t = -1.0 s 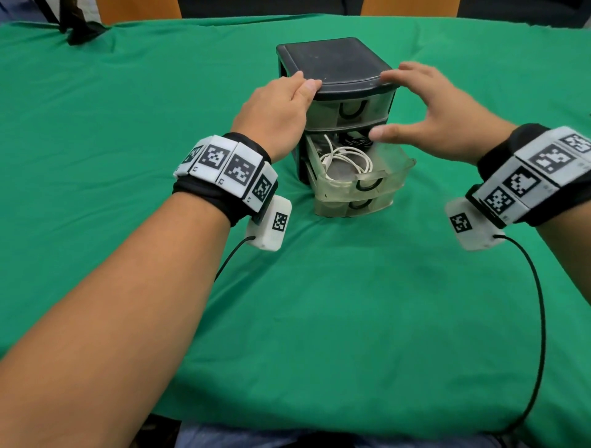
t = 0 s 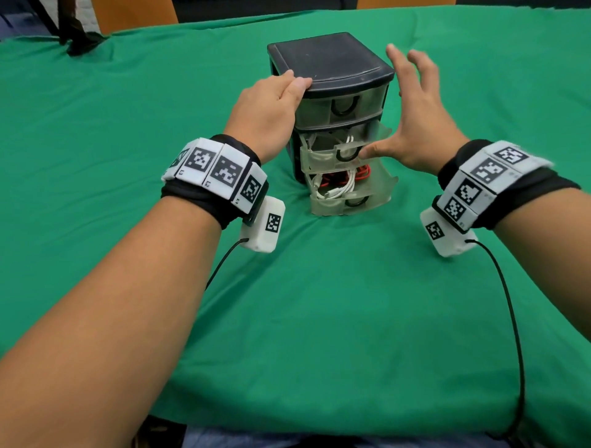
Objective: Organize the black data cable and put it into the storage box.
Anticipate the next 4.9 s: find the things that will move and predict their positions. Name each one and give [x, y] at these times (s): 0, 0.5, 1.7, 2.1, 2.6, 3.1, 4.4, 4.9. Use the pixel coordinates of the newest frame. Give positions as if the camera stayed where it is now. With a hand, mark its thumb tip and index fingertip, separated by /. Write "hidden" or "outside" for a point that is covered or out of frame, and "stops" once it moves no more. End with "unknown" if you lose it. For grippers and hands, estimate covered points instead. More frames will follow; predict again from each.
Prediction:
translucent plastic drawer with white and black cables: [345, 154] [339, 142] stops
translucent plastic drawer with red and white cables: [352, 192] [352, 192] [347, 188] [345, 187] [343, 179] [339, 173] [335, 166] [335, 166]
left hand: [298, 78]/[306, 76] [298, 77]/[308, 76] [299, 78]/[309, 77] [298, 77]/[309, 77] [297, 77]/[310, 77] [296, 77]/[309, 77] [298, 62]/[312, 80] [317, 69]/[298, 82]
right hand: [358, 155]/[392, 52] [354, 138]/[376, 78] [368, 193]/[383, 123] [367, 190]/[366, 131] [360, 178]/[373, 135] [349, 168]/[376, 136] [395, 103]/[376, 104] [350, 86]/[348, 71]

